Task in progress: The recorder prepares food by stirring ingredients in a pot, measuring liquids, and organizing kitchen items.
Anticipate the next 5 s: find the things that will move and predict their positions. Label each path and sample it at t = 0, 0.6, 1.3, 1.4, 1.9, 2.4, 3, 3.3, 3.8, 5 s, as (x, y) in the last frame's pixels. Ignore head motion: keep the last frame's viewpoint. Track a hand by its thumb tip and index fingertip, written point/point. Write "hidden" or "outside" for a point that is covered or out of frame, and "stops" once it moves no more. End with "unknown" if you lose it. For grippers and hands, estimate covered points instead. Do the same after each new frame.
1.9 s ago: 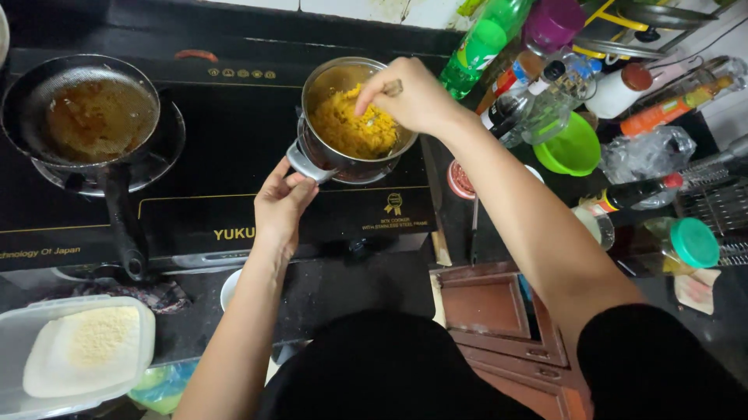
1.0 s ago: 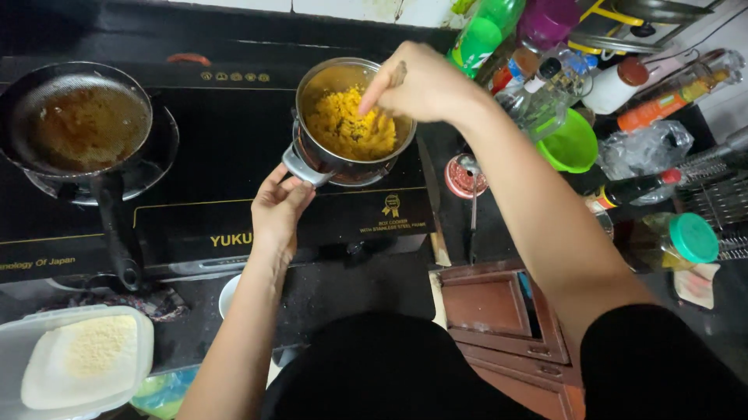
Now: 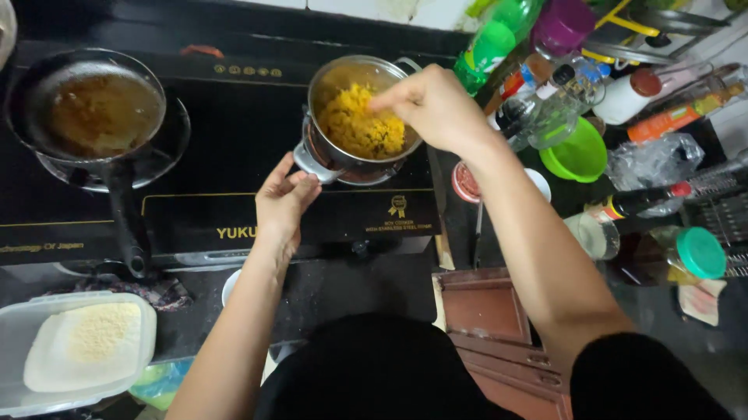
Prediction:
pair of wooden chopsticks: (390, 108) (374, 104) (389, 73) (362, 103) (382, 99) (395, 61) (426, 98) (399, 113) (382, 117) (361, 101)
left hand: (311, 177)/(295, 153) (312, 175)/(296, 151) (314, 174)/(308, 158) (314, 174)/(309, 157) (311, 175)/(304, 159) (307, 174)/(301, 159) (302, 176)/(296, 161) (303, 177)/(298, 161) (305, 178)/(300, 162) (305, 183)/(299, 168)
right hand: (386, 101)/(367, 99) (379, 89)/(364, 88) (376, 71)/(368, 67) (369, 79)/(360, 72) (374, 78)/(369, 75) (398, 58)/(391, 45) (433, 72)/(422, 65) (405, 100)/(394, 90) (376, 97)/(368, 88) (360, 91)/(353, 85)

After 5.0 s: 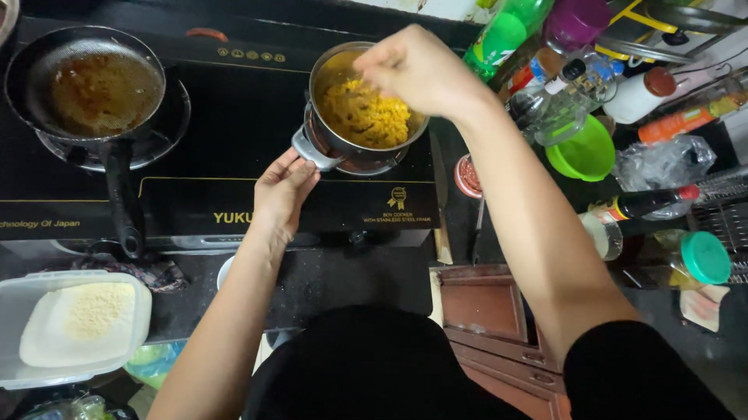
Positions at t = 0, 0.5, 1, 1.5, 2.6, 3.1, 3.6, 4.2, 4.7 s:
pair of wooden chopsticks: (372, 84) (391, 87) (435, 118) (435, 97) (389, 92) (394, 86) (387, 95) (428, 106) (427, 64)
left hand: (308, 165)/(302, 149) (302, 166)/(297, 150) (261, 181)/(246, 156) (261, 176)/(241, 152) (261, 171)/(238, 149) (259, 167)/(236, 145) stops
right hand: (372, 74)/(365, 67) (399, 68)/(399, 69) (451, 112)/(444, 100) (454, 93)/(456, 82) (403, 73)/(396, 57) (406, 73)/(399, 60) (400, 75)/(389, 64) (425, 73)/(422, 73) (432, 65)/(422, 64)

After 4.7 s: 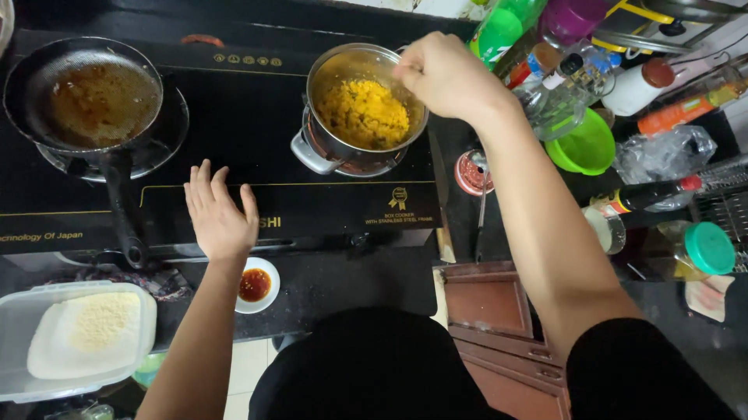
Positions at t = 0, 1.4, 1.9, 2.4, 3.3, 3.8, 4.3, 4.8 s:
pair of wooden chopsticks: (395, 77) (369, 104) (386, 81) (427, 92) (402, 78) (381, 96) (394, 100) (371, 85)
right hand: (400, 78)/(390, 77) (369, 83)/(362, 81) (390, 65)/(386, 60) (433, 68)/(429, 66) (396, 73)/(391, 72) (367, 84)/(363, 83) (393, 76)/(388, 74) (383, 74)/(374, 70)

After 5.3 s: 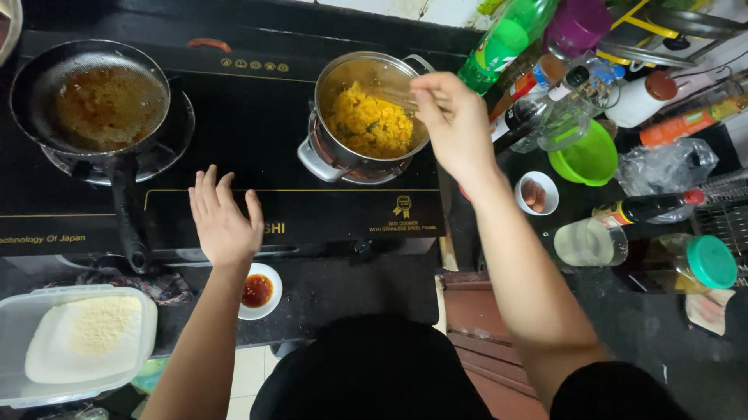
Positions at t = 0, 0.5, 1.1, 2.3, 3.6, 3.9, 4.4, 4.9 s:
pair of wooden chopsticks: (406, 97) (388, 116) (400, 145) (419, 102) (412, 115) (395, 117) (398, 75) (376, 108)
left hand: (251, 192)/(228, 173) (248, 193)/(225, 174) (247, 184)/(223, 167) (249, 178)/(225, 161) (255, 171)/(233, 152) stops
right hand: (415, 94)/(411, 84) (404, 109)/(403, 95) (416, 169)/(414, 155) (436, 97)/(430, 84) (414, 87)/(406, 74) (399, 81)/(392, 72) (399, 71)/(398, 72) (385, 108)/(379, 101)

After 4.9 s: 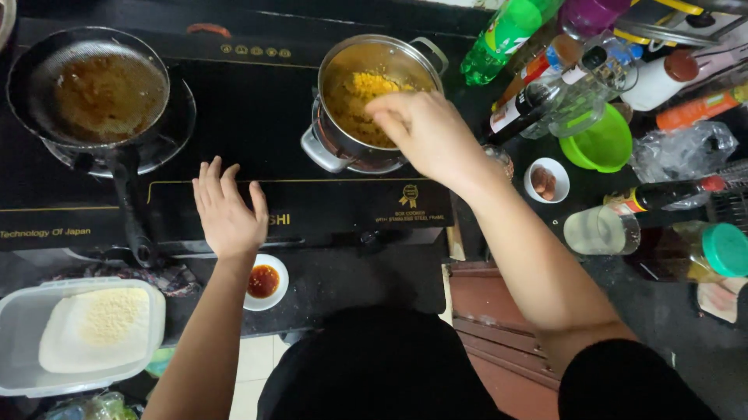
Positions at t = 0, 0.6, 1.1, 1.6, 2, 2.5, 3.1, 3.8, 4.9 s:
pair of wooden chopsticks: (372, 115) (378, 127) (397, 103) (382, 131) (386, 109) (410, 109) (376, 70) (415, 65) (422, 65)
right hand: (381, 115)/(375, 108) (392, 123)/(381, 114) (404, 103)/(396, 97) (394, 120)/(383, 115) (400, 103)/(390, 95) (422, 85)/(411, 81) (387, 61)/(379, 59) (426, 54)/(423, 42) (438, 49)/(427, 47)

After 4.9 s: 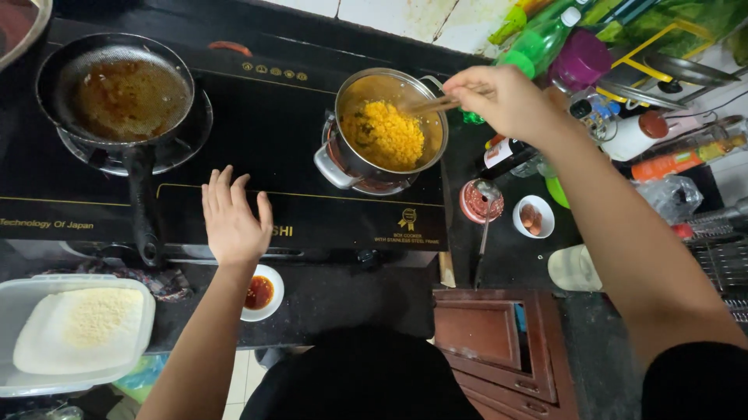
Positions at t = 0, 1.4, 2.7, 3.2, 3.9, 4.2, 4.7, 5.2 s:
pair of wooden chopsticks: (439, 103) (437, 119) (420, 99) (404, 75) (435, 92) (432, 110) (405, 101) (386, 93)
left hand: (261, 194)/(243, 175) (262, 184)/(244, 165) (261, 177)/(243, 158) stops
right hand: (457, 91)/(447, 87) (445, 112)/(434, 101) (417, 84)/(411, 77) (417, 69)/(413, 63) (444, 87)/(436, 82) (433, 98)/(424, 96) (413, 95)/(406, 88) (383, 88)/(375, 83)

